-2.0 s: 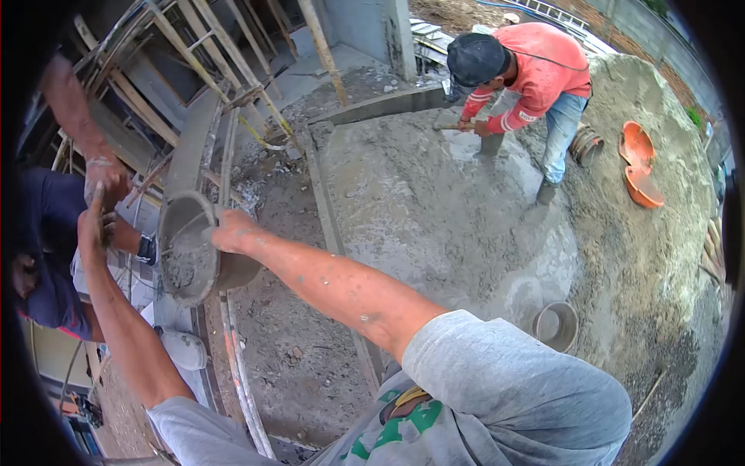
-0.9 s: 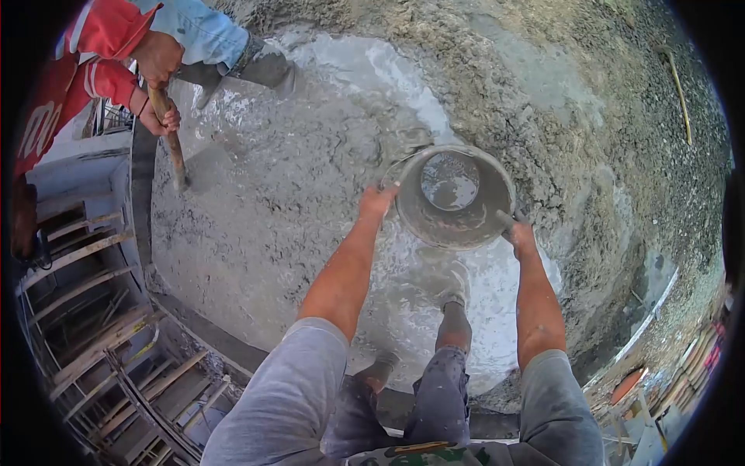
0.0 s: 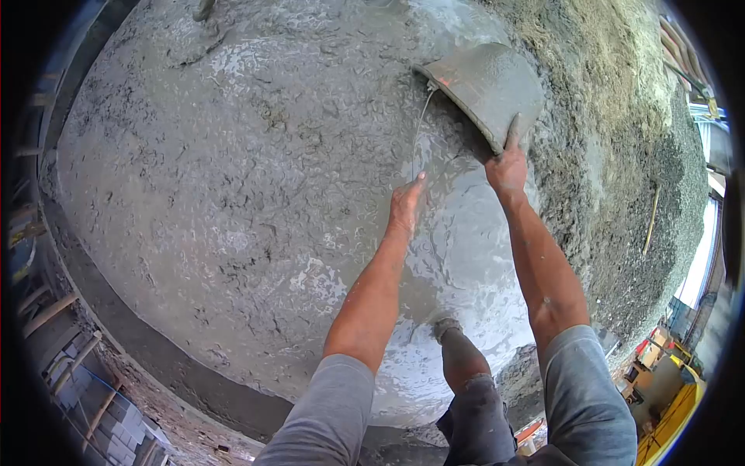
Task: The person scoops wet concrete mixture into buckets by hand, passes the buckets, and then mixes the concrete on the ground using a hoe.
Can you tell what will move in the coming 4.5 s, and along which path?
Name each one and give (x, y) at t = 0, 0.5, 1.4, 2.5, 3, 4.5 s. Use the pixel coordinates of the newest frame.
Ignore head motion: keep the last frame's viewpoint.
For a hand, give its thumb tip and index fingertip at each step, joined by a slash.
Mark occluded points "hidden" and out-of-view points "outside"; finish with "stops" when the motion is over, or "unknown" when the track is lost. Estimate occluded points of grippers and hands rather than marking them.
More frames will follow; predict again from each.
cement-coated grey bucket: (487, 91) (328, 250) hidden hidden hidden hidden
left hand: (423, 175)/(431, 196) (277, 340)/(289, 351) unknown
right hand: (497, 161)/(520, 121) (368, 302)/(390, 261) unknown

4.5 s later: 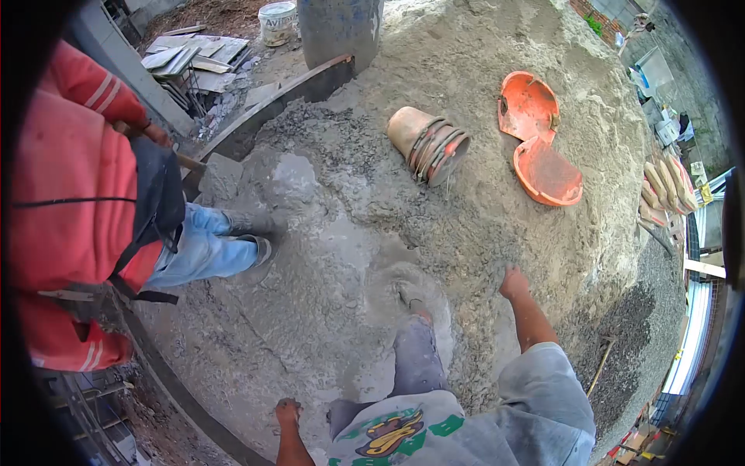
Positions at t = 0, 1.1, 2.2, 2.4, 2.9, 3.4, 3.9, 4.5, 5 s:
cement-coated orange bucket with yellow wire handle: (449, 157) (422, 184) (352, 339) (345, 349) (319, 390) (364, 417) (409, 433) (375, 395) (301, 441)
cement-coated pale orange bucket: (416, 135) (427, 143) (396, 295) (394, 304) (413, 305) stops
left hand: (291, 396)/(294, 400) (410, 202)/(414, 202) (273, 435)/(275, 435) (313, 415)/(316, 415) (278, 419)/(265, 416) (352, 444)/(353, 437) (414, 452)/(410, 449) (357, 420)/(357, 423) (300, 460)/(301, 459)
right hand: (508, 286)/(510, 267) (432, 159)/(435, 149) (372, 310)/(384, 297) (367, 352)/(366, 335) (345, 375)/(339, 365) (394, 420)/(400, 415) (425, 446)/(423, 443) (385, 414)/(395, 404) (331, 442)/(337, 433)

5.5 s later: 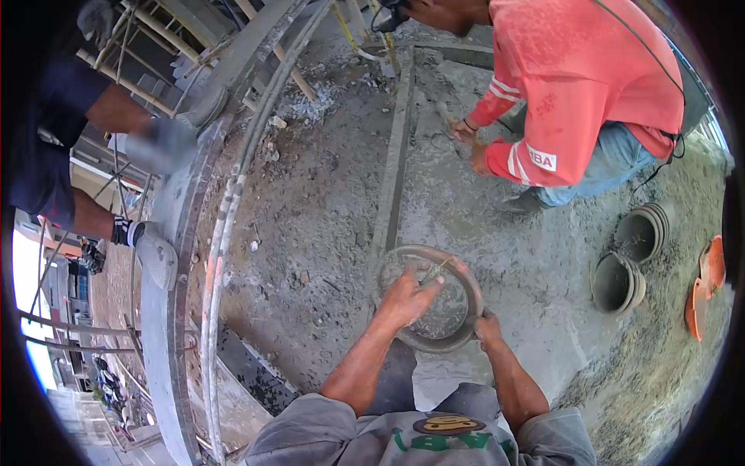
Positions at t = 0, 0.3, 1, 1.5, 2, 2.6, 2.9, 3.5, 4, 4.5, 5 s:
cement-coated orange bucket with yellow wire handle: (428, 298) (291, 257) (148, 112) hidden hidden hidden hidden hidden hidden hidden hidden
cement-coated grey bucket with wire handle: (613, 283) (613, 283) (613, 283) (613, 283) (608, 290) (585, 354) (584, 367) (607, 293) (557, 299) (499, 308) (414, 290)
cement-coated orange-speckled bucket: hidden hidden hidden hidden (613, 290) (594, 343) (592, 365) (579, 358) stops
left hand: (437, 278)/(420, 264) (200, 185)/(212, 185) (81, 132)/(86, 132) (502, 344)/(497, 339) (529, 330)/(523, 329) (566, 343)/(561, 349) (592, 346)/(582, 356) (576, 291)/(571, 307) (523, 296)/(512, 308) (521, 313)/(507, 315) (425, 278)/(406, 291)
right hand: (472, 317)/(472, 308) (392, 264)/(401, 245) (451, 280)/(450, 257) (611, 331)/(614, 329) (622, 304)/(626, 302) (611, 360)/(616, 351) (598, 380)/(597, 385) (599, 300)/(610, 289) (550, 317)/(566, 300) (519, 329)/(517, 328) (462, 308)/(460, 306)

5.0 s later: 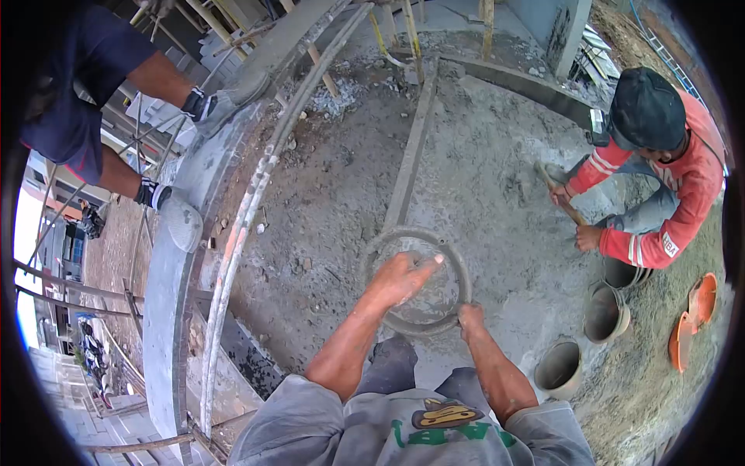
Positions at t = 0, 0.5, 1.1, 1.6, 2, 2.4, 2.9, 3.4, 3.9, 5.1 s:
cement-coated grey bucket with wire handle: (417, 281) (267, 159) hidden hidden hidden hidden hidden hidden hidden hidden
cement-coated orange-speckled bucket: (559, 368) (559, 368) (559, 368) (558, 375) (554, 372) (580, 372) (557, 324) (484, 296) (424, 279) outside
left hand: (437, 258)/(418, 271) (169, 27)/(164, 68) (419, 183)/(412, 185) (552, 357)/(546, 352) (553, 353)/(551, 335) (570, 341)/(562, 340) (522, 328)/(515, 332) (491, 296)/(480, 299) (450, 253)/(431, 249) (141, 59)/(148, 55)
right hand: (458, 302)/(457, 301) (319, 158)/(320, 156) (525, 352)/(521, 352) (555, 386)/(557, 396) (567, 394)/(564, 396) (582, 387)/(592, 386) (540, 344)/(555, 338) (497, 317)/(504, 311) (456, 306)/(455, 302) (415, 173)/(426, 170)

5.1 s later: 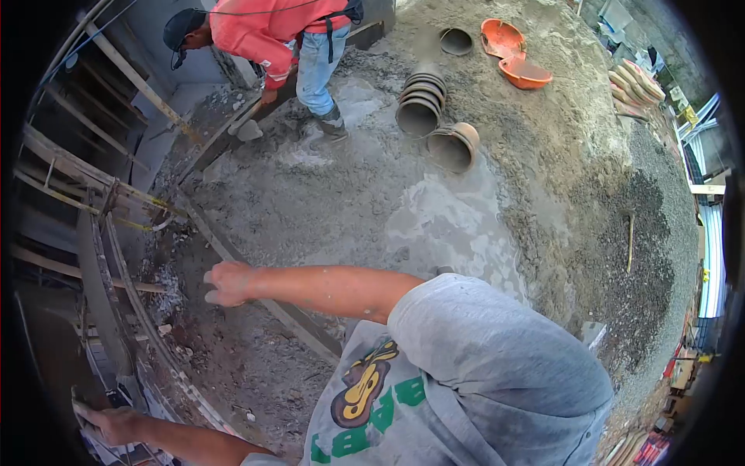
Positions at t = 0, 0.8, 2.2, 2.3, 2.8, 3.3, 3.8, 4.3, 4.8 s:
cement-coated orange bucket with yellow wire handle: (449, 150) (448, 151) (433, 187) (423, 191) (369, 246) (343, 295) (213, 336) (120, 354) hidden
cement-coated pale orange bucket: (462, 139) (461, 137) (471, 163) stops
left hand: (78, 404)/(76, 400) (406, 197)/(402, 201) (404, 215)/(406, 221) (400, 224)/(403, 230) (358, 278)/(361, 285) (313, 268)/(309, 274) (114, 354)/(125, 349) unknown
right hand: (210, 298)/(215, 287) (462, 147)/(464, 138) (431, 206)/(439, 189) (427, 209)/(429, 191) (382, 260)/(376, 242) (376, 279)/(374, 275) (236, 322)/(235, 307) (131, 322)/(125, 316) (399, 226)/(393, 219)

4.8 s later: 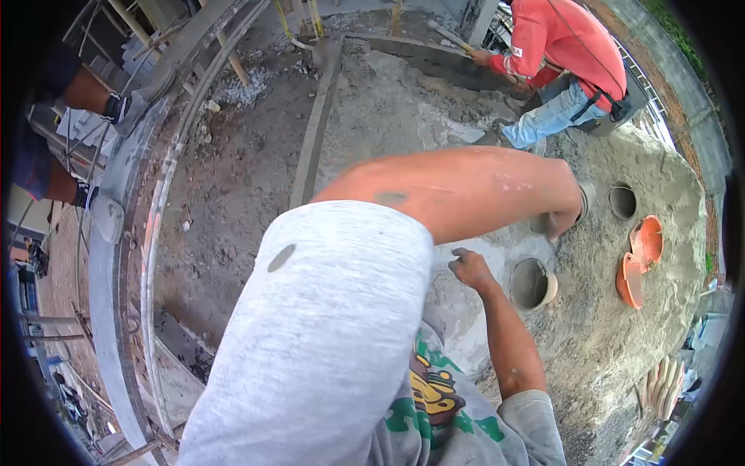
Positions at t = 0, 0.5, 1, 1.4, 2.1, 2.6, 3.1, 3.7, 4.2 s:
cement-coated pale orange bucket: (533, 284) (533, 284) (532, 283) (524, 287) (510, 241) (427, 215) (372, 230) (345, 243) (195, 138)
left hand: (546, 227)/(545, 202) (537, 249)/(532, 244) (526, 261)/(523, 255) (511, 256)/(505, 257) (483, 233)/(473, 242) (393, 226)/(388, 238) (388, 228)/(378, 240) (335, 211)/(335, 227) (160, 56)/(172, 79)
right hand: (454, 264)/(456, 253) (531, 329)/(533, 331) (529, 303)/(530, 306) (527, 307)/(530, 308) (499, 261)/(518, 261) (424, 241)/(443, 232) (379, 258)/(376, 259) (382, 265)/(390, 265) (238, 169)/(257, 158)

